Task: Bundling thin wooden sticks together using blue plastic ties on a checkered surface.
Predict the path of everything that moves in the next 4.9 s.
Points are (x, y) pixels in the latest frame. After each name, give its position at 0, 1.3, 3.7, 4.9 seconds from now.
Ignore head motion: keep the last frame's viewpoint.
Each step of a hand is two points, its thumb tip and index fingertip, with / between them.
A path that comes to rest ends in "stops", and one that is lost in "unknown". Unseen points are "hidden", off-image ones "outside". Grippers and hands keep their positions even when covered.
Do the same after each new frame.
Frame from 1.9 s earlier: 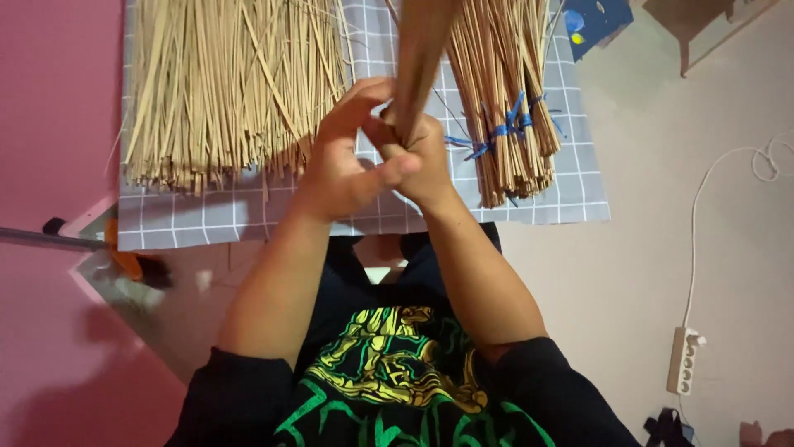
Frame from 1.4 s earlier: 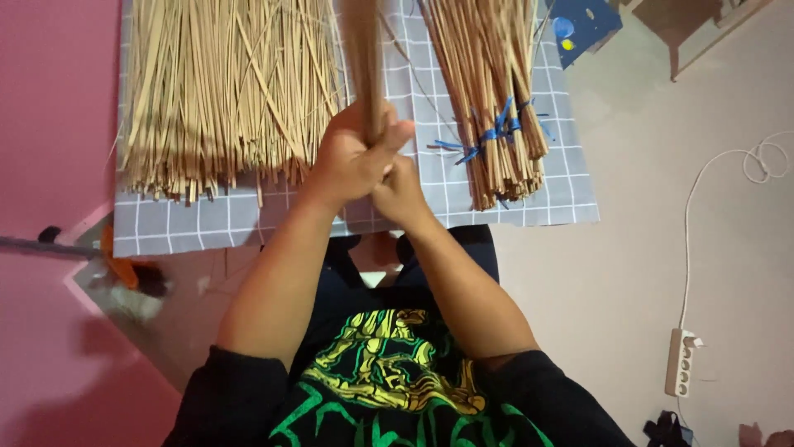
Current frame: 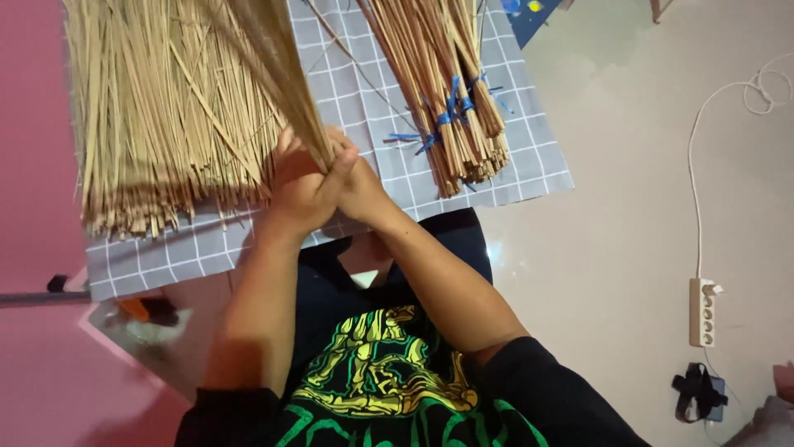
bundle of thin wooden sticks: (275, 68) (255, 105) (267, 85) (277, 45)
single thin wooden stick: (351, 60) (351, 60) hidden (343, 93)
left hand: (353, 151)/(345, 165) (315, 139)/(312, 169) (297, 133)/(315, 124) (348, 131)/(331, 138)
right hand: (310, 172)/(301, 137) (510, 39)/(503, 35) (333, 11)/outside (332, 145)/(329, 145)

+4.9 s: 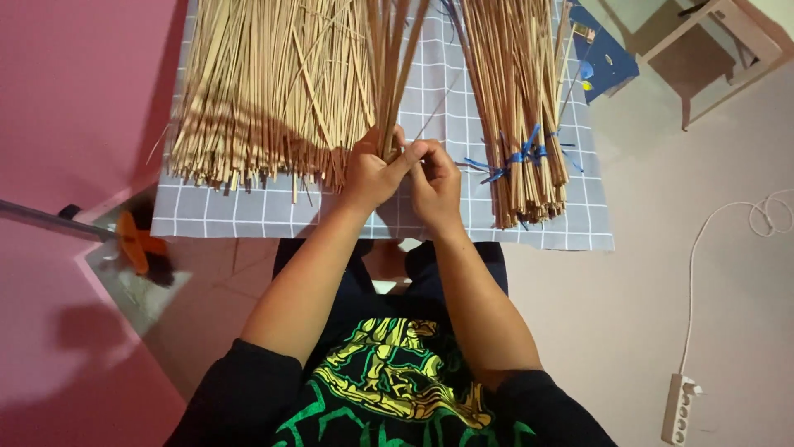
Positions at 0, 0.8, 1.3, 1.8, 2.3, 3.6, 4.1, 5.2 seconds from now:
bundle of thin wooden sticks: (393, 56) (279, 50) (354, 60) (386, 68) (350, 74) (260, 136) (280, 160) (261, 152)
left hand: (427, 147)/(407, 148) (387, 126)/(379, 160) (427, 151)/(419, 165) (428, 149)/(425, 153) (419, 154)/(426, 191) (427, 164)/(422, 166) (408, 169)/(406, 175) (372, 134)/(354, 141)
right hand: (408, 154)/(405, 153) (377, 196)/(385, 130) (383, 184)/(379, 188) (387, 187)/(384, 172) (380, 197)/(373, 182) (466, 166)/(474, 178) (461, 179)/(469, 177) unknown

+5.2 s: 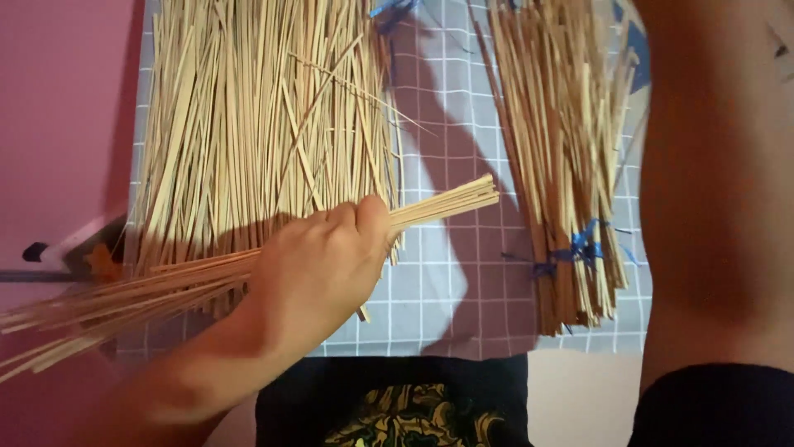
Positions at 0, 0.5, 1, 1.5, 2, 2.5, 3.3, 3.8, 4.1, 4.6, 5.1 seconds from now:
bundle of thin wooden sticks: (242, 271) (336, 303) (343, 366) (338, 350) (347, 381) (369, 359) (367, 316) (376, 323) (340, 347) (319, 357) (304, 342)
blue plastic tie: hidden (474, 212) (511, 267) (536, 317) (535, 385) (455, 286) (448, 256) (453, 265) (453, 268) (456, 268) (462, 329)
left hand: (383, 222)/(360, 233) (494, 274)/(475, 244) (515, 332)/(530, 265) (467, 325)/(482, 281) (501, 372)/(491, 344) (459, 320)/(450, 300) (435, 282)/(442, 273) (441, 300)/(445, 280) (436, 289)/(431, 276) (435, 303)/(437, 278) (430, 310)/(441, 293)

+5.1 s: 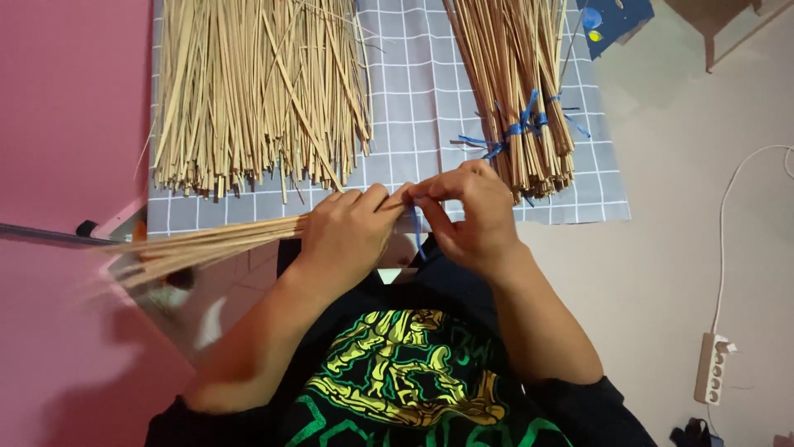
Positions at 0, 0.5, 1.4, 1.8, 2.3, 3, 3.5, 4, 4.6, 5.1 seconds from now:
bundle of thin wooden sticks: (279, 232) (218, 167) (294, 92) (284, 106) (294, 105) (352, 87) (228, 196) (234, 171) (410, 103) (400, 109)
blue plastic tie: (416, 217) (425, 221) (439, 204) (423, 206) (418, 211) (407, 207) (395, 225) (399, 233) (431, 223) (422, 219)
left hand: (390, 209)/(401, 195) (401, 198)/(407, 191) (435, 222)/(449, 200) (410, 226)/(412, 215) (404, 198)/(416, 196) (392, 187)/(402, 204) (386, 207)/(390, 205) (396, 214)/(388, 218) (422, 204)/(423, 180) (413, 206)/(395, 177)
right hand: (414, 191)/(430, 197) (428, 214)/(455, 211) (434, 210)/(456, 242) (425, 210)/(453, 248) (425, 213)/(458, 241) (415, 196)/(429, 175) (394, 226)/(403, 195) (396, 236)/(397, 213) (420, 211)/(422, 207) (420, 212)/(414, 211)

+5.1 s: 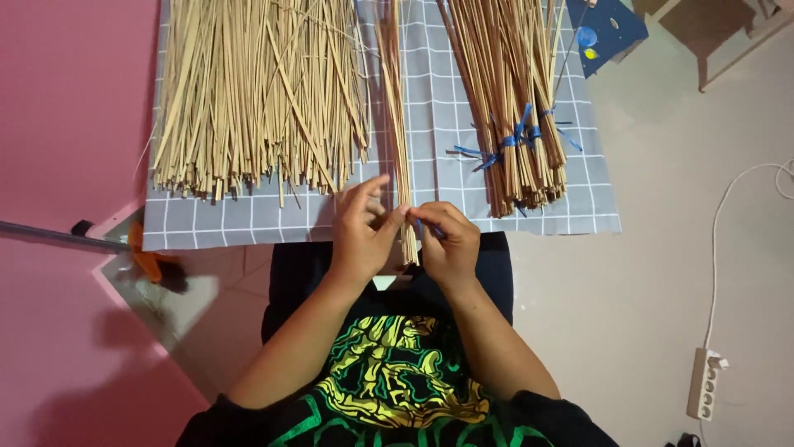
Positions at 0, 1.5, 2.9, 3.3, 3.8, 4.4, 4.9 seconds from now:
blue plastic tie: (417, 221) (407, 200) (407, 211) (408, 202) stops
left hand: (407, 209)/(390, 179) (398, 206)/(403, 203) (401, 202)/(406, 198) (402, 211)/(392, 192) (393, 207)/(396, 190) (402, 209)/(405, 204) (399, 201)/(411, 194)
right hand: (414, 214)/(409, 213) (408, 206)/(405, 200) (405, 201)/(406, 190) (417, 195)/(409, 192) (413, 207)/(407, 206) (413, 204)/(407, 199) (412, 203)/(408, 197)

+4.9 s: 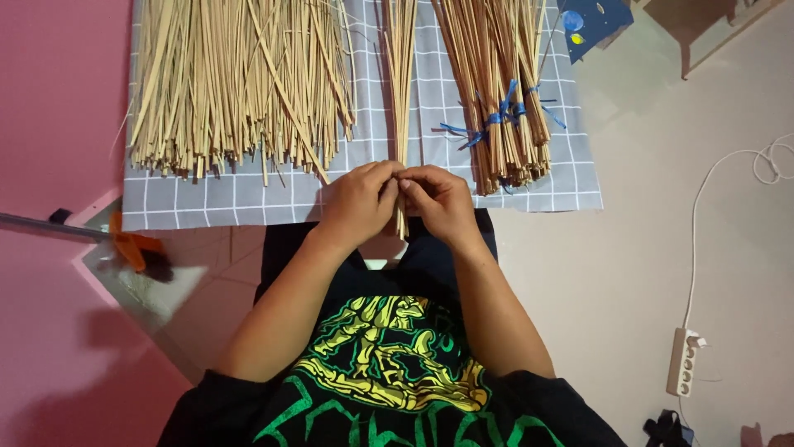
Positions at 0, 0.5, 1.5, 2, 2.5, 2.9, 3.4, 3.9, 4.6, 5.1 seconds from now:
bundle of thin wooden sticks: (401, 93) (403, 90) (394, 100) (400, 73) (488, 82) (492, 40) (469, 34) (456, 40) (449, 48) (449, 48)
blue plastic tie: (395, 185) (394, 185) (386, 180) (394, 183) (493, 210) hidden hidden hidden (467, 125) (467, 125)
left hand: (391, 181)/(402, 174) (388, 173)/(393, 152) (369, 163)/(383, 163) (386, 166)/(390, 153) (369, 145)/(377, 147) (382, 158)/(385, 156) (385, 162)/(386, 159) (383, 162)/(383, 158) (380, 155)/(379, 149) (301, 119)/(288, 138)
right hand: (404, 185)/(399, 179) (399, 190)/(393, 184) (403, 208)/(397, 208) (395, 215)/(407, 177) (486, 249)/(506, 200) (508, 137)/(523, 93) (478, 135)/(482, 102) (425, 145)/(452, 106) (392, 154)/(407, 121) (392, 154)/(404, 128)

